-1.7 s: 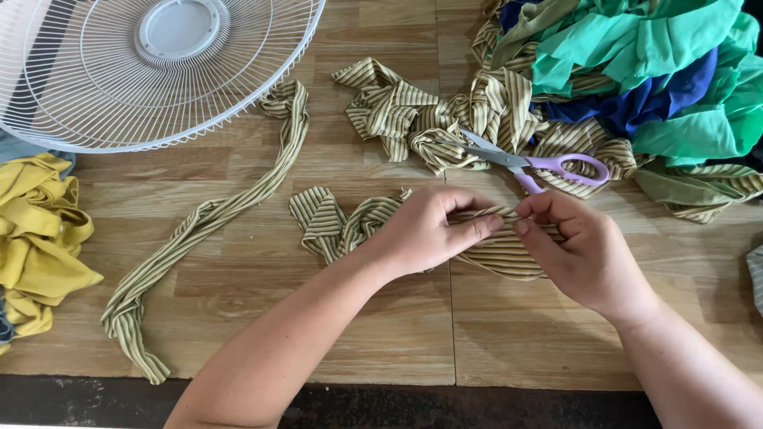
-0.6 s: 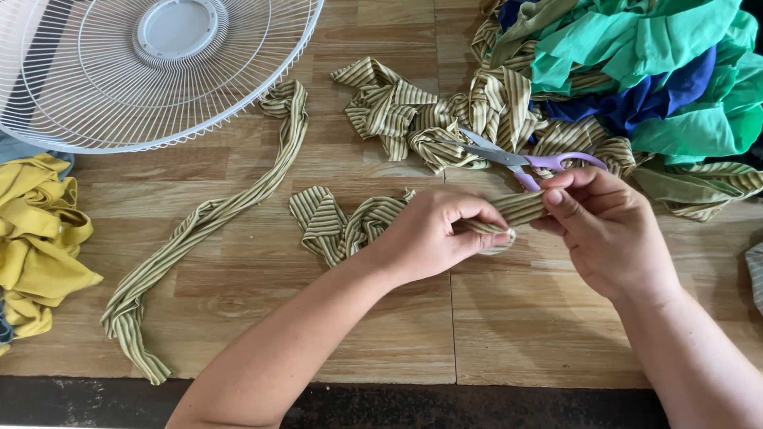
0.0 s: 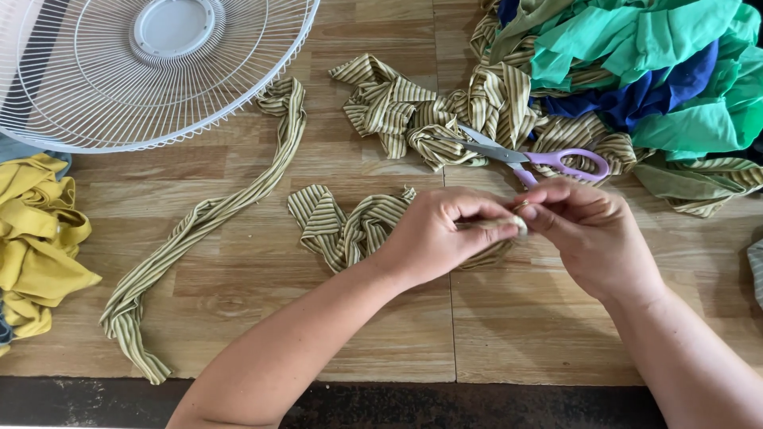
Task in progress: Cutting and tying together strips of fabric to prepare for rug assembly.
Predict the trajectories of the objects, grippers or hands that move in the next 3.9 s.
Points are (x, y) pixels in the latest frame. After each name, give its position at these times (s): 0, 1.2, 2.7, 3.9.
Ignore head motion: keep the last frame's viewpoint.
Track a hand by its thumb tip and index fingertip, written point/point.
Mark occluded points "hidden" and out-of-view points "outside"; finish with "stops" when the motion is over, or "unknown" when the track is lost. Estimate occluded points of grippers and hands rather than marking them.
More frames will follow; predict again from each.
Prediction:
olive striped fabric strip: (498, 231) (491, 238) (499, 243) (500, 212)
left hand: (514, 235)/(515, 227) (502, 222)/(509, 213) (507, 238)/(525, 219) (496, 230)/(480, 202)
right hand: (530, 212)/(525, 203) (519, 215)/(520, 213) (530, 222)/(526, 211) (542, 197)/(539, 182)

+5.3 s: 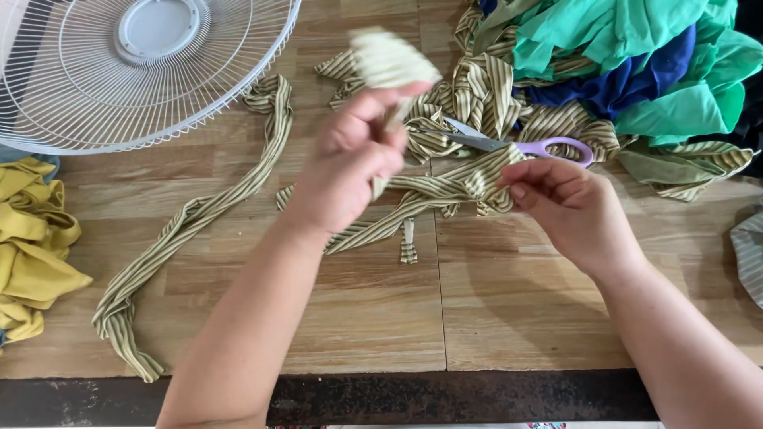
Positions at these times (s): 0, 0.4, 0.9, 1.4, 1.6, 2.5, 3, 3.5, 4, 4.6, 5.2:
olive striped fabric strip: (447, 188) (492, 182) (500, 196) (494, 204) (494, 216) (499, 227) (490, 202) (492, 205) (490, 209) stops
left hand: (398, 163)/(418, 93) (468, 192)/(483, 175) (485, 212)/(496, 169) (478, 192)/(482, 183) (475, 199)/(484, 194) (486, 214)/(500, 195) (502, 246)/(505, 239) (480, 222)/(487, 211) (487, 218)/(488, 207) (480, 230)/(480, 214) (484, 221)/(472, 226)
right hand: (518, 193)/(507, 180) (528, 197)/(526, 156) (537, 198)/(524, 184) (520, 193)/(517, 197) (522, 199)/(512, 200) (517, 208)/(509, 204) (525, 210)/(512, 169) (516, 205)/(514, 202) (521, 208)/(511, 195) (510, 223)/(505, 211) (519, 218)/(515, 205)

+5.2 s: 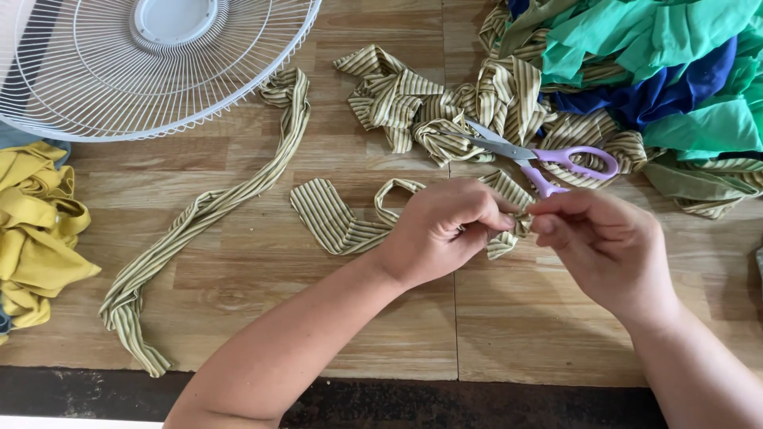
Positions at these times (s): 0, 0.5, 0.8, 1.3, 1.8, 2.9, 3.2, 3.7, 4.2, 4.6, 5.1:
olive striped fabric strip: (510, 220) (494, 194) (507, 218) (491, 204) (484, 189) (439, 220) (438, 211) (496, 200) (486, 208) (455, 181) (231, 274)
left hand: (506, 228)/(496, 233) (474, 187)/(476, 175) (504, 218)/(503, 216) (485, 187)/(486, 190) (470, 181)/(474, 172) (448, 148)/(448, 142) (449, 143)/(448, 134) (492, 220)/(494, 209) (481, 213)/(465, 203) (459, 55)/(510, 49) outside
right hand: (541, 226)/(538, 213) (747, 134)/(725, 130) (537, 224)/(531, 235) (521, 189)/(522, 144) (609, 150)/(633, 122) (479, 306)/(517, 326) (505, 269)/(504, 295) (498, 224)/(496, 176) (512, 244)/(505, 280) (430, 229)/(430, 197) (235, 370)/(236, 343)

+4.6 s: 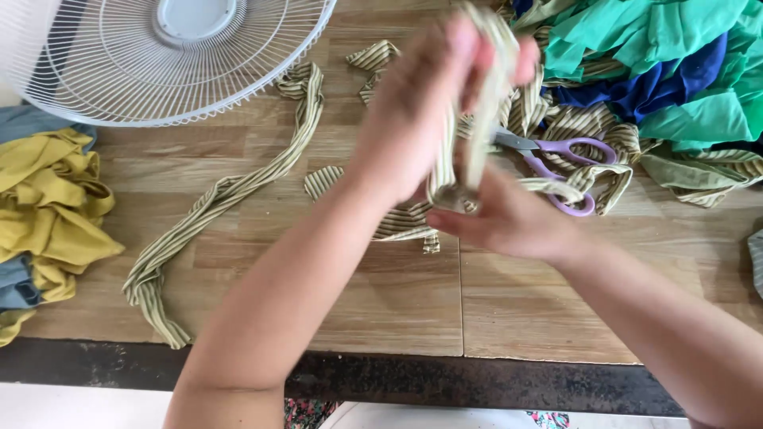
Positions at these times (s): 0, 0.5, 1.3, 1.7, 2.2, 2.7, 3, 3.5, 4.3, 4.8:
olive striped fabric strip: (459, 167) (244, 256) (250, 191) stops
wide olive striped fabric strip: (372, 91) (372, 91) (419, 96) (477, 124) (421, 112) (447, 139) (495, 97) (558, 55) (446, 89) (496, 102)
small striped fabric scrap: (432, 243) (432, 243) (432, 243) (432, 243) (352, 314) (582, 275) (719, 251) stops
left hand: (464, 46)/(510, 43) outside (415, 97)/(408, 96) (476, 101)/(476, 103) (418, 91)/(422, 82) (459, 124)/(470, 125) (453, 153)/(459, 126) (389, 103)/(394, 99) (454, 126)/(447, 42) (404, 104)/(404, 120)
right hand: (434, 217)/(435, 186) (247, 348)/(249, 323) (504, 144)/(504, 108) (485, 162)/(480, 104) (364, 326)/(338, 293) (517, 162)/(521, 116) (550, 74)/(550, 61) (742, 10)/(705, 27) (463, 157)/(456, 135) (589, 43)/(607, 36)

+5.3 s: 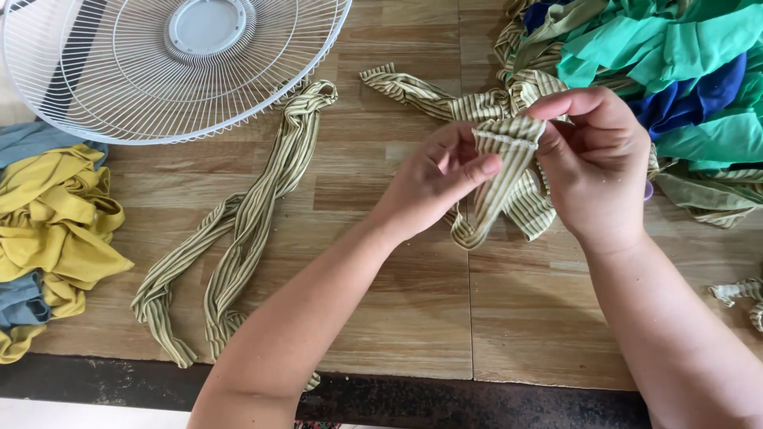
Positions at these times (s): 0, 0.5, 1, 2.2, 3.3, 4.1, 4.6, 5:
purple-handled scissors: (649, 188) (649, 188) (649, 188) (529, 199) (522, 165) (595, 147) (480, 192) (470, 197)
wide olive striped fabric strip: (498, 179) (484, 179) (396, 247) (396, 251) (393, 255) (395, 270) (397, 241) (407, 245)
left hand: (489, 160)/(493, 155) (481, 148)/(485, 146) (451, 120)/(445, 118) (424, 133)/(419, 101) (453, 135)/(451, 117) (510, 213)/(507, 188) (415, 104)/(419, 109) (428, 113)/(432, 111)
right hand: (531, 127)/(541, 114) (507, 148)/(511, 132) (476, 177)/(465, 168) (592, 255)/(552, 237) (510, 212)/(536, 180) (534, 192)/(559, 176) (493, 238)/(483, 233) (476, 247)/(462, 238)

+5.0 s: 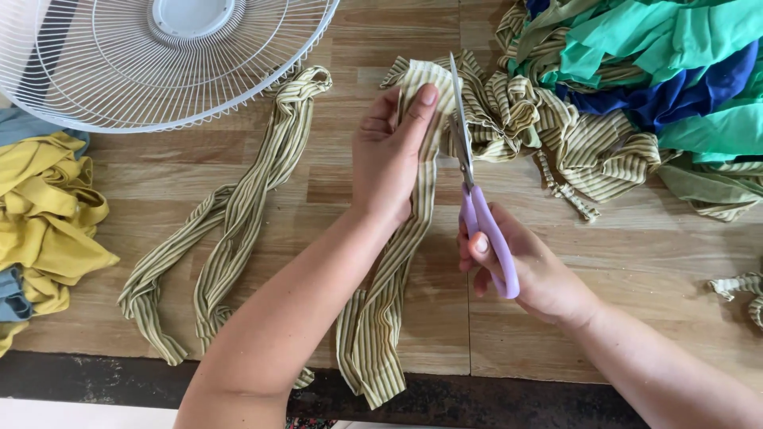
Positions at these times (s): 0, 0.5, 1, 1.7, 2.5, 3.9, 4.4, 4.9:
purple-handled scissors: (471, 188) (480, 183) (488, 190) (494, 188) (496, 183) (504, 198) (500, 204) (505, 215)
wide olive striped fabric strip: (403, 238) (405, 234) (383, 229) (384, 233) (386, 233) (370, 239) (366, 244) (353, 250)
left hand: (426, 98)/(430, 96) (422, 87)/(433, 95) (409, 79)/(414, 72) (433, 98)/(436, 110) (439, 102)/(443, 112) (429, 130)/(423, 130) (431, 153)/(425, 157) (420, 165)/(419, 159)
right hand: (475, 240)/(460, 231) (472, 243)/(477, 235) (492, 251)/(495, 241) (491, 248)/(499, 231) (502, 243)/(500, 235) (513, 255)/(532, 248) (512, 261)/(528, 252) (522, 272)/(536, 259)

